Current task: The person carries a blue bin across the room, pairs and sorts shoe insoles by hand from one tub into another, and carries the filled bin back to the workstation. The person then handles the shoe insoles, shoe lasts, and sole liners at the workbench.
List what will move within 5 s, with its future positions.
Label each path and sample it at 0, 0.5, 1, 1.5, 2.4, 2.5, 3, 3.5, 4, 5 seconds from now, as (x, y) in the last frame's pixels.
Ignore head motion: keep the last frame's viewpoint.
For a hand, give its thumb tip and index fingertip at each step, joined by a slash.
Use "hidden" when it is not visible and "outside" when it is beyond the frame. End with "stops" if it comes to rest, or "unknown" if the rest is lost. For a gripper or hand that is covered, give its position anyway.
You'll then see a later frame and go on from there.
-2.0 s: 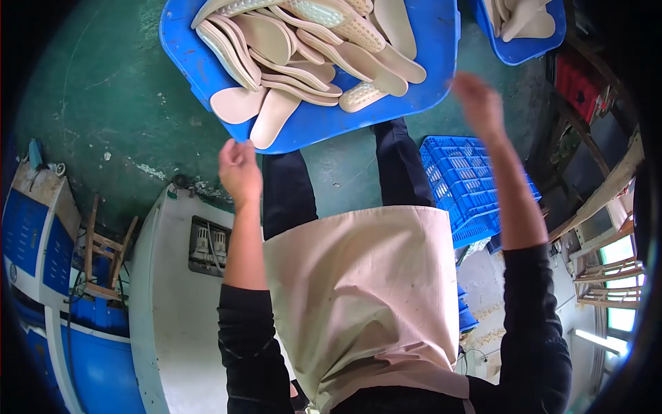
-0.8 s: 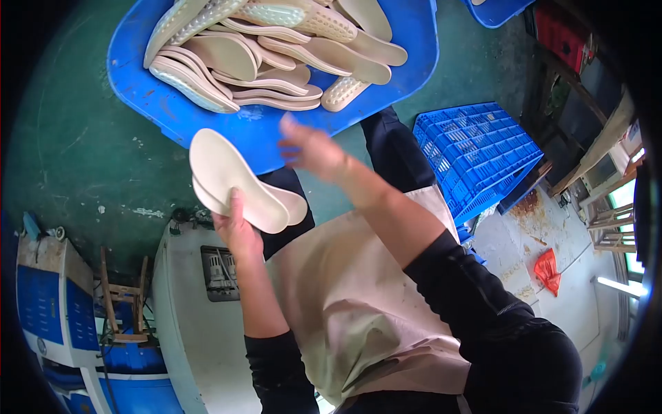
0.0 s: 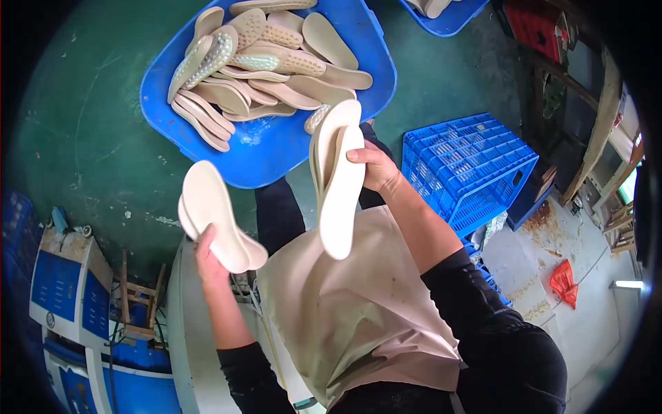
beige insole: (214, 215) (270, 212) (462, 163) (512, 218) hidden hidden hidden hidden hidden hidden
beige insole: (221, 233) (271, 230) (436, 159) (504, 221) (365, 197) (329, 191) (253, 173) (457, 52) hidden hidden
bunch of beige insoles: (337, 176) (358, 176) (485, 170) (526, 222) hidden hidden hidden hidden hidden hidden
beige insole: (284, 94) (284, 94) (284, 94) (284, 94) (284, 94) (284, 94) (296, 118) outside hidden hidden
stack of beige insoles: (202, 119) (202, 119) (202, 119) (202, 119) (202, 119) (202, 119) (202, 119) (202, 119) (202, 119) (238, 162)
left hand: (209, 226)/(212, 213) (259, 218)/(256, 203) (450, 169)/(440, 166) (509, 229)/(497, 214) (346, 183)/(372, 184) (311, 181)/(328, 177) (264, 176)/(255, 171) (350, 145)/(336, 128) (229, 161)/(209, 162) (235, 196)/(228, 169)
right hand: (349, 154)/(332, 142) (370, 151)/(346, 150) (493, 160)/(473, 146) (531, 217)/(521, 208) (355, 245)/(347, 244) (310, 186)/(307, 187) (323, 120)/(321, 120) (470, 11)/(449, 7) (214, 130)/(224, 103) (249, 146)/(244, 138)

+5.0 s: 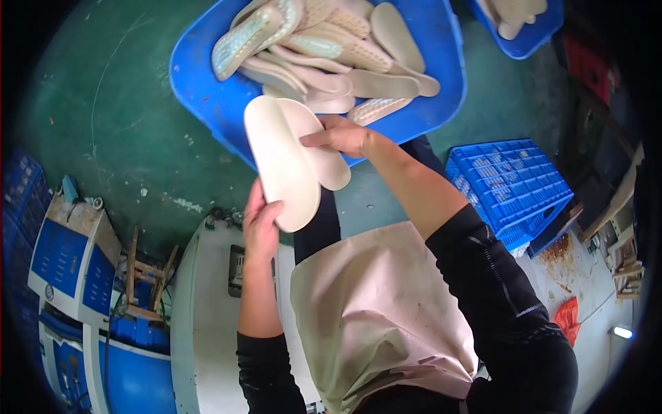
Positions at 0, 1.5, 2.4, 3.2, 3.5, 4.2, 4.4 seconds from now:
stack of beige insoles: (284, 160) (241, 196) (298, 197) (290, 187) (311, 196) (345, 185) (463, 184)
beige insole: hidden (301, 70) (301, 70) (386, 174) (373, 210) (433, 227) (516, 238)
left hand: (280, 203)/(272, 168) (238, 199)/(234, 191) (303, 206)/(299, 189) (295, 201)/(292, 183) (321, 208)/(310, 181) (374, 214)/(355, 181) (491, 220)/(482, 191)
right hand: (302, 144)/(293, 131) (288, 103)/(299, 94) (330, 93)/(341, 101) (398, 148)/(383, 138) (360, 184)/(340, 183) (436, 221)/(413, 200) (532, 224)/(520, 215)

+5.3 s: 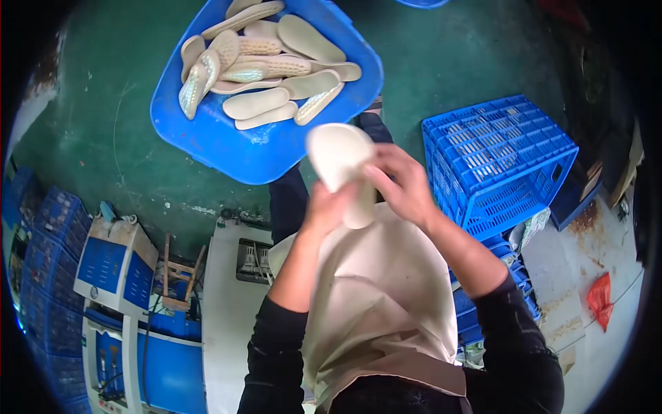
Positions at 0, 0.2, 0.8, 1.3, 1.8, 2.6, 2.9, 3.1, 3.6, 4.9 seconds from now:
stack of beige insoles: (341, 171) (260, 190) (243, 192) (332, 40) hidden hidden hidden hidden hidden hidden
beige insole: (266, 117) (266, 117) (264, 130) (325, 14) hidden hidden hidden hidden hidden hidden
bunch of beige insoles: (200, 83) (200, 83) (200, 83) (200, 83) (201, 87) (266, 97) (287, 157) (271, 143) (254, 176) (225, 194)
left hand: (357, 181)/(357, 171) (264, 189)/(267, 182) (243, 191)/(246, 186) (267, 127)/(289, 108) (255, 175)/(264, 169) (264, 167)/(261, 154) (262, 175)/(258, 162) (236, 180)/(245, 165) (236, 177)/(244, 170) (198, 195)/(207, 178)
right hand: (369, 171)/(368, 166) (286, 129)/(293, 121) (277, 142)/(283, 129) (346, 73)/(340, 71) (210, 84)/(187, 80) (260, 129)/(266, 119) (288, 162)/(290, 145) (266, 170)/(268, 155) (250, 193)/(257, 174) (248, 113)/(240, 99)

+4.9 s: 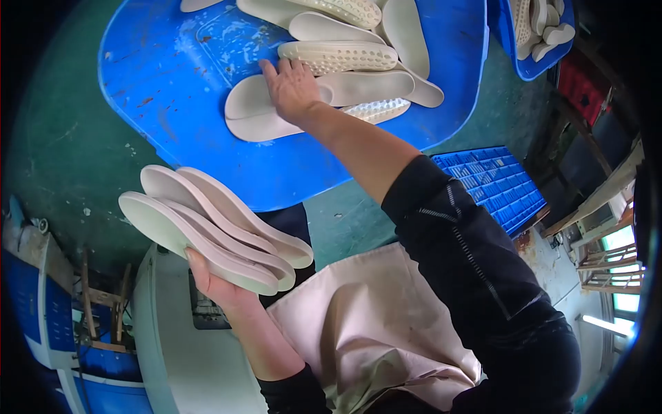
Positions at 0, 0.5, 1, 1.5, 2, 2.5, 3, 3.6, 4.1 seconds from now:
bunch of beige insoles: (212, 233) (238, 221) (298, 247) (495, 273) (553, 270) (516, 255) (303, 196) (301, 184) (302, 184)
bunch of beige insoles: (362, 88) (347, 87) (392, 201) (486, 241) (519, 273) hidden hidden hidden hidden
studded beige insole: (337, 56) (337, 56) (337, 56) (337, 56) (337, 56) (337, 56) (304, 77) (299, 97) (299, 86)
left hand: (182, 249)/(193, 208) (205, 234)/(219, 198) (273, 261)/(271, 212) (464, 294)/(450, 234) (532, 274)/(536, 249) (486, 239)/(474, 222) (284, 195)/(274, 187) (282, 187)/(271, 180) (287, 188)/(275, 183)
right hand: (268, 94)/(265, 66) (373, 94)/(373, 93) (423, 237)/(396, 201) (517, 277)/(497, 255) (521, 282)/(518, 277) (502, 254)/(485, 232) (339, 90)/(330, 74) (332, 93)/(325, 80) (330, 95)/(326, 78)

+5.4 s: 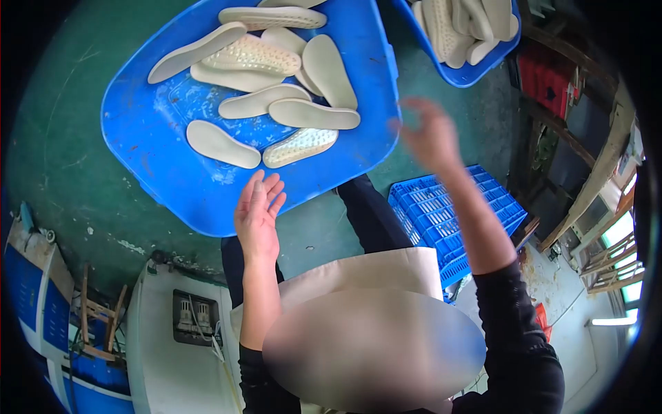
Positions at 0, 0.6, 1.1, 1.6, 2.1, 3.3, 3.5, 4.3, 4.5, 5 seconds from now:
studded beige insole: (300, 147) (281, 218) (234, 178) (209, 147) (163, 178) (501, 273) (490, 273) hidden hidden hidden
beige insole: (314, 115) (314, 115) (291, 146) (235, 194) (194, 206) (505, 273) (494, 273) hidden hidden hidden
beige insole: (329, 71) (329, 71) (329, 71) (321, 72) (289, 97) (517, 275) (500, 273) hidden hidden hidden
beige insole: (264, 101) (264, 101) (264, 101) (264, 101) (264, 101) (513, 274) (498, 273) hidden hidden hidden
studded beige insole: (253, 56) (253, 56) (253, 56) (253, 56) (253, 56) (253, 56) (253, 56) (270, 118) (241, 191) (215, 201)
beige insole: (272, 18) (272, 18) (272, 18) (272, 18) (272, 18) (272, 18) (272, 18) (272, 18) (272, 18) (263, 72)
left hand: (260, 185)/(264, 173) (279, 215)/(260, 181) (243, 191)/(232, 182) (230, 187)/(219, 179) (180, 196)/(181, 195) (483, 301)/(481, 270) (440, 255)/(437, 233) (237, 189)/(243, 182) (223, 190)/(228, 178) (198, 197)/(202, 193)
right hand: (397, 127)/(408, 103) (304, 201)/(300, 195) (293, 159)/(294, 155) (318, 98)/(340, 81) (288, 84)/(289, 88) (513, 272)/(500, 249) (498, 259)/(505, 244) (281, 137)/(276, 129) (255, 145)/(261, 120) (285, 91)/(280, 77)

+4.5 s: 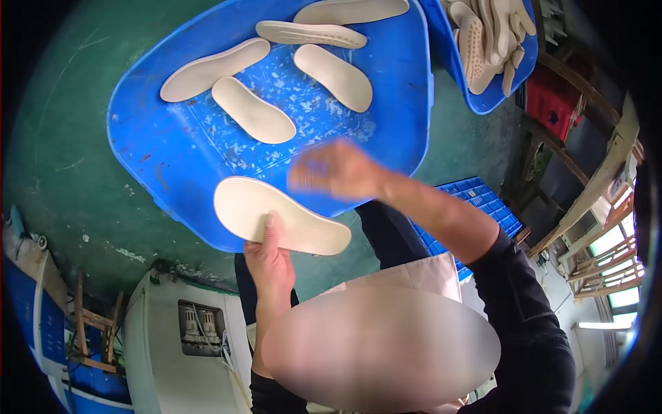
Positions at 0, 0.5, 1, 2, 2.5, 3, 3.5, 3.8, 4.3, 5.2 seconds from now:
studded beige insole: (281, 216) (249, 225) (217, 236) (227, 235) (241, 232) (270, 243) (307, 267) (308, 259) (251, 246) (219, 245)
beige insole: (311, 34) (302, 85) (270, 113) (326, 118) (281, 162) (295, 166) (509, 84) (531, 90) hidden hidden
beige insole: (253, 110) (253, 110) (235, 126) (282, 172) (284, 172) (329, 196) (505, 140) hidden hidden hidden
beige insole: (333, 78) (333, 78) (333, 78) (333, 78) (333, 78) (333, 78) (333, 78) (333, 78) (316, 100) (247, 129)
beige insole: (214, 69) (214, 69) (214, 69) (214, 69) (214, 69) (214, 69) (214, 69) (214, 69) (214, 69) (211, 101)
left hand: (269, 219)/(269, 204) (235, 224)/(236, 217) (200, 238)/(202, 229) (210, 237)/(212, 228) (226, 232)/(228, 222) (264, 245)/(258, 235) (310, 277)/(296, 262) (304, 266)/(294, 253) (243, 252)/(241, 242) (205, 254)/(208, 244)
right hand: (304, 172)/(308, 142) (327, 109)/(326, 95) (258, 130)/(243, 133) (307, 153)/(296, 138) (304, 174)/(295, 153) (325, 191)/(317, 167) (507, 129)/(508, 109) (498, 120)/(505, 98) (337, 121)/(345, 103) (229, 145)/(243, 114)

